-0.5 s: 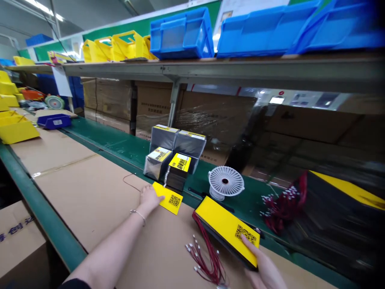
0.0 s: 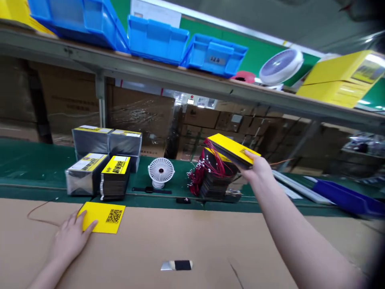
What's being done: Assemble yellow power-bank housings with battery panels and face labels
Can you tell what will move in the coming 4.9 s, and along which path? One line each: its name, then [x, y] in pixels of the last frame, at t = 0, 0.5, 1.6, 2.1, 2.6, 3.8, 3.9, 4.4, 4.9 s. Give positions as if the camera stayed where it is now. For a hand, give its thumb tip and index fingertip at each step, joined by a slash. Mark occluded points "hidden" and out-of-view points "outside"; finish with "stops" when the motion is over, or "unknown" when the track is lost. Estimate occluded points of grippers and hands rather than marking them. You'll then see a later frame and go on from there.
small blade with black-taped handle: [177, 265] [177, 265] hidden hidden outside hidden hidden hidden hidden

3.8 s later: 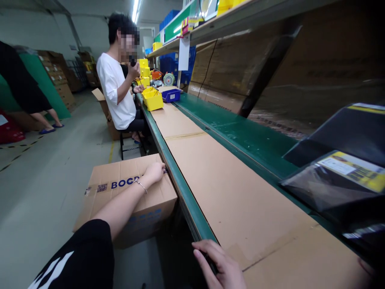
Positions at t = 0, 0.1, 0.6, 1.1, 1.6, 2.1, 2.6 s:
small blade with black-taped handle: [164, 169] [165, 169] [162, 171] [137, 177] [107, 184] hidden hidden
left hand: [167, 171]/[165, 169] [167, 171]/[164, 169] [163, 174]/[160, 171] [140, 181]/[136, 178] [109, 188]/[104, 187] [92, 190]/[87, 191] [81, 185]/[77, 183]
right hand: [198, 251]/[192, 249] [198, 251]/[192, 249] [199, 253]/[193, 251] [200, 253]/[193, 251] [198, 255]/[192, 249] [200, 258]/[195, 254] [200, 259]/[195, 254]

